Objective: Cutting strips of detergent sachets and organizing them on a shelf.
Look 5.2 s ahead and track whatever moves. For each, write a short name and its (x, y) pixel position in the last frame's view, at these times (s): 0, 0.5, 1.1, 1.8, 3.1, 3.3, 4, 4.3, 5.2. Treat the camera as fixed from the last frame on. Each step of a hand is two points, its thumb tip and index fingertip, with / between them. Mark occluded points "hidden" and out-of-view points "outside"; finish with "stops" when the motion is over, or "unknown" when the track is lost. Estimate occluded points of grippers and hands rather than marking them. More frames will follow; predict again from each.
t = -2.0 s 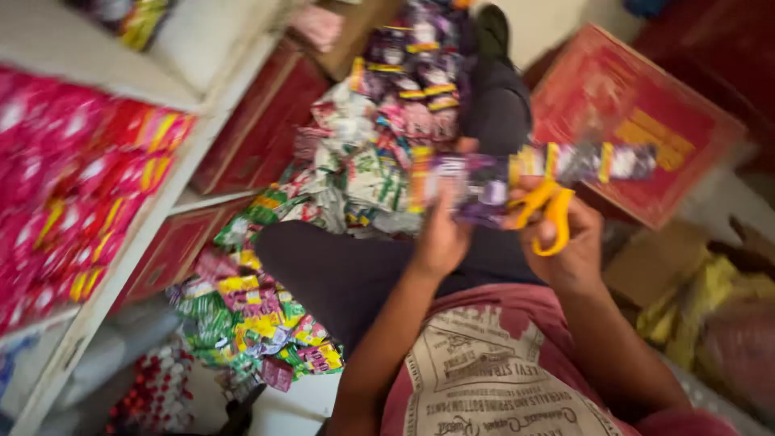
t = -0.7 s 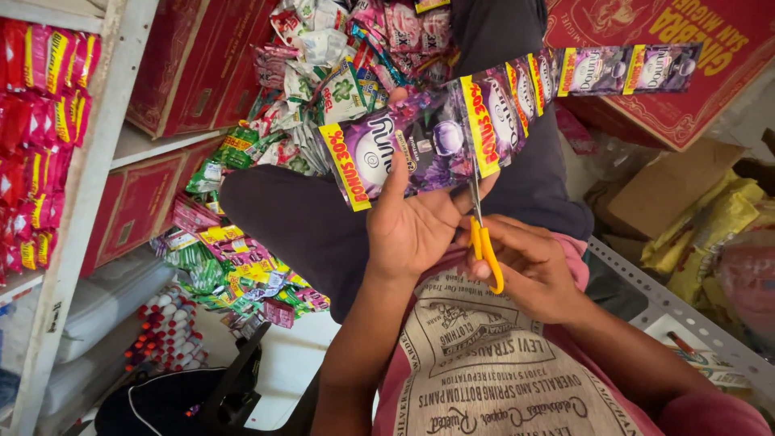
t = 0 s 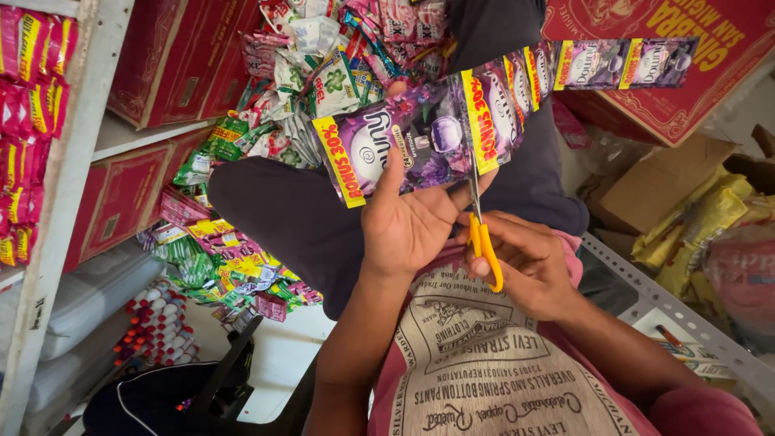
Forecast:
yellow-handled scissors: (480, 233) (482, 231) (482, 229) (480, 228) (481, 225) (478, 223) (481, 220) (479, 219) (477, 213)
left hand: (390, 150)/(432, 115) (388, 151)/(423, 101) (387, 150)/(412, 96) (389, 159)/(437, 130) (394, 169)/(424, 145) (392, 168)/(418, 132) (399, 178)/(423, 136) (400, 179)/(427, 147) (398, 182)/(412, 135)
right hand: (477, 263)/(465, 218) (478, 264)/(466, 217) (475, 260)/(465, 215) (477, 258)/(467, 217) (479, 254)/(471, 214) (477, 257)/(471, 215) (478, 246)/(469, 208) (475, 246)/(467, 209) (476, 237)/(469, 199)

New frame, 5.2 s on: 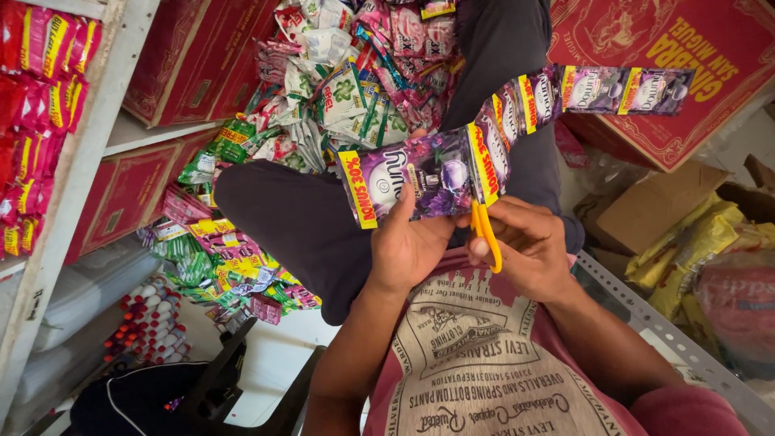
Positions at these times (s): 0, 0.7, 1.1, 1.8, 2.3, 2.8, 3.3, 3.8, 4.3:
yellow-handled scissors: (481, 218) (464, 221) (468, 212) (467, 213) (464, 213) (460, 211) (539, 145) (501, 103) (501, 94)
purple Downy sachet: hidden hidden hidden hidden hidden hidden (393, 133) (226, 29) outside
left hand: (405, 185)/(420, 138) (393, 158)/(419, 117) (389, 166)/(424, 132) (394, 175)/(440, 165) (392, 174)/(443, 167) (392, 176)/(445, 180) (389, 134)/(409, 121) (228, 44)/(218, 45) outside
right hand: (479, 241)/(473, 204) (461, 246)/(451, 210) (463, 237)/(457, 211) (459, 236)/(452, 217) (458, 237)/(453, 204) (453, 232)/(446, 214) (514, 165)/(514, 135) (490, 120)/(501, 95) (489, 113)/(500, 80)

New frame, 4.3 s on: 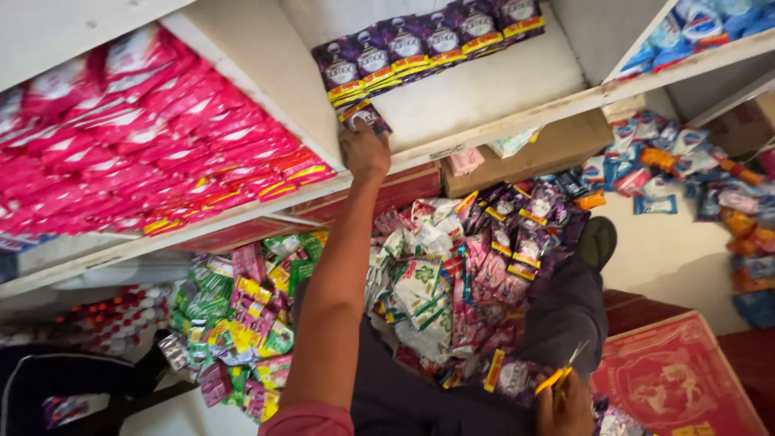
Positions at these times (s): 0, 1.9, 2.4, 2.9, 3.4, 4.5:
yellow-handled scissors: (558, 375) (550, 376) (591, 372) (556, 361) (601, 376) outside
strip of purple Downy sachets: (527, 379) (527, 379) (527, 379) (609, 409) (573, 415) (583, 398)
purple Downy sachet: (364, 119) (423, 44) (423, 44) hidden hidden hidden
left hand: (387, 136)/(358, 119) (463, 185)/(469, 180) (523, 362)/(519, 339) (496, 373)/(492, 388) (518, 393)/(544, 385) (503, 366)/(546, 388)
right hand: (541, 380)/(563, 366) (546, 387)/(563, 374) (581, 379)/(598, 358) (548, 375)/(551, 356) (583, 385)/(590, 363) outside

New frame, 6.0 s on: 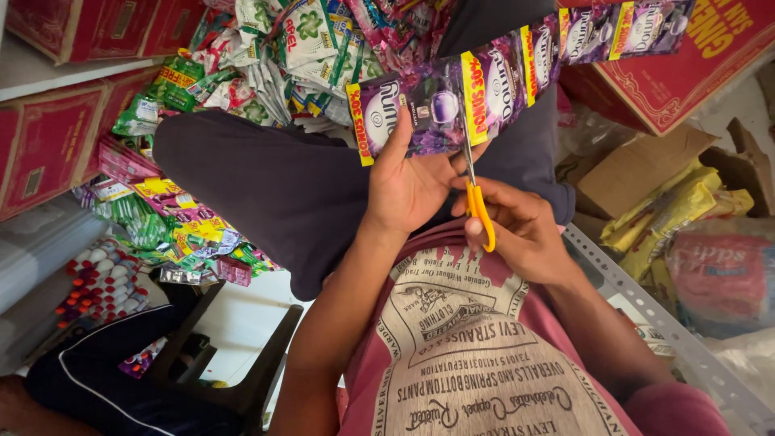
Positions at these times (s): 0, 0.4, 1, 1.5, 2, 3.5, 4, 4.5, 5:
yellow-handled scissors: (476, 200) (476, 194) (476, 190) (476, 187) (476, 184) (467, 172) (462, 166) (468, 179) (502, 42)
strip of purple Downy sachets: (521, 73) (520, 71) (517, 76) (515, 79) (512, 84) (508, 85) (508, 83) (535, 58) (508, 84)
purple Downy sachet: hidden hidden hidden hidden hidden hidden hidden (363, 107) (385, 96)
left hand: (397, 110)/(453, 100) (398, 110)/(456, 98) (400, 117)/(456, 105) (406, 122)/(452, 113) (409, 129)/(449, 122) (405, 135)/(441, 135) (404, 135)/(439, 133) (366, 101)/(393, 93) (405, 104)/(420, 96)
right hand: (471, 224)/(460, 183) (472, 219)/(461, 178) (472, 213)/(462, 173) (471, 211)/(462, 172) (470, 207)/(463, 169) (463, 192)/(459, 159) (456, 181)/(451, 156) (458, 198)/(447, 168) (512, 61)/(510, 18)

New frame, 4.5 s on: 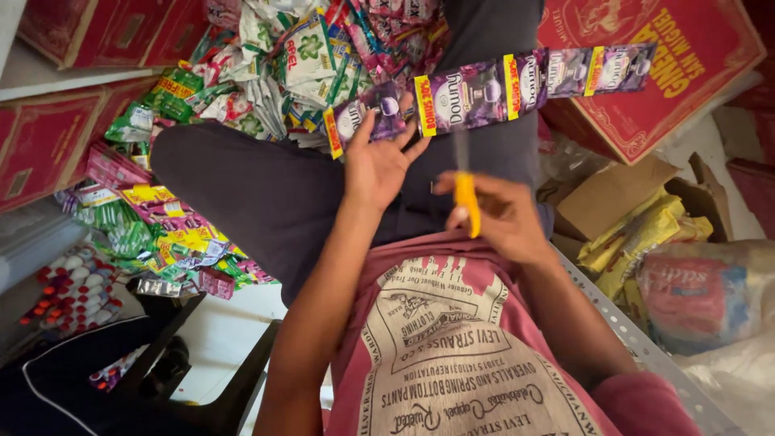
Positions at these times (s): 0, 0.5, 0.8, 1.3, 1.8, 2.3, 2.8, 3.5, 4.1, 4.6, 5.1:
yellow-handled scissors: (465, 191) (501, 64) (508, 65) (529, 60) (480, 237) (479, 219) (479, 210) stops
strip of purple Downy sachets: (533, 82) (505, 104) (496, 111) (493, 112) (493, 96) (490, 102) (486, 102) (485, 103) (483, 104) (483, 105) (486, 114)
purple Downy sachet: (366, 117) (387, 108) (382, 103) hidden hidden hidden hidden hidden hidden hidden hidden
left hand: (369, 112)/(395, 106) (406, 117)/(420, 109) (426, 122)/(442, 109) (429, 108)/(466, 93) (405, 101)/(456, 93) (403, 105)/(458, 98) (403, 109)/(458, 101) (404, 110)/(459, 102) (406, 112)/(457, 103) (406, 115)/(455, 106) (411, 123)/(465, 117)
right hand: (455, 209)/(446, 180) (509, 83)/(510, 43) (490, 96)/(494, 56) (494, 91)/(512, 41) (471, 265)/(461, 223) (470, 242)/(460, 203) (469, 233)/(460, 196) (470, 232)/(462, 192) (470, 233)/(462, 192) (469, 230)/(461, 196) (473, 228)/(466, 192)

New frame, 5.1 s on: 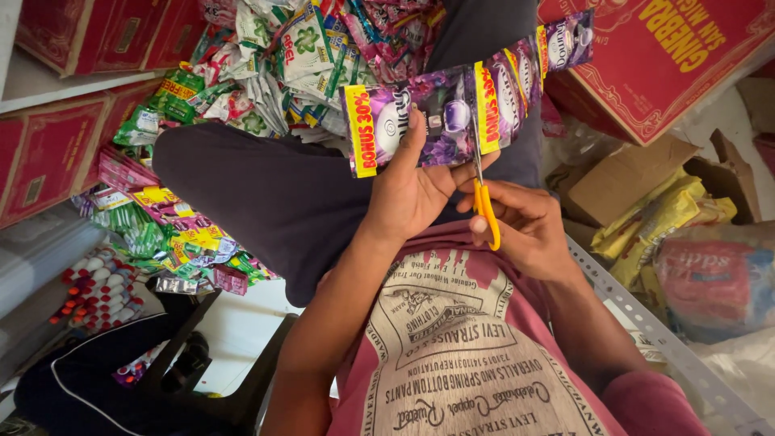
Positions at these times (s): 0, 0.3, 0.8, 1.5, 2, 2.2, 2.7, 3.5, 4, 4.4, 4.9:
yellow-handled scissors: (483, 197) (481, 197) (481, 193) (478, 187) (478, 185) (477, 181) (470, 173) (432, 42) outside outside outside
strip of purple Downy sachets: (488, 104) (486, 103) (484, 111) (479, 115) (475, 114) (475, 115) (468, 107) (441, 100) (441, 100) hidden hidden
purple Downy sachet: hidden hidden hidden hidden hidden hidden hidden (365, 79) outside outside outside
purple Downy sachet: hidden hidden hidden hidden hidden hidden hidden (406, 81) outside outside outside
left hand: (410, 116)/(466, 107) (412, 116)/(458, 102) (418, 124)/(458, 118) (419, 135)/(457, 130) (417, 138)/(451, 131) (415, 137)/(448, 126) (415, 140)/(445, 139) (403, 99)/(406, 78) outside outside outside
right hand: (476, 222)/(470, 185) (473, 221)/(467, 188) (476, 215)/(469, 179) (472, 208)/(465, 177) (470, 206)/(464, 176) (471, 202)/(467, 171) (464, 192)/(459, 165) (424, 73)/(418, 31) outside outside outside

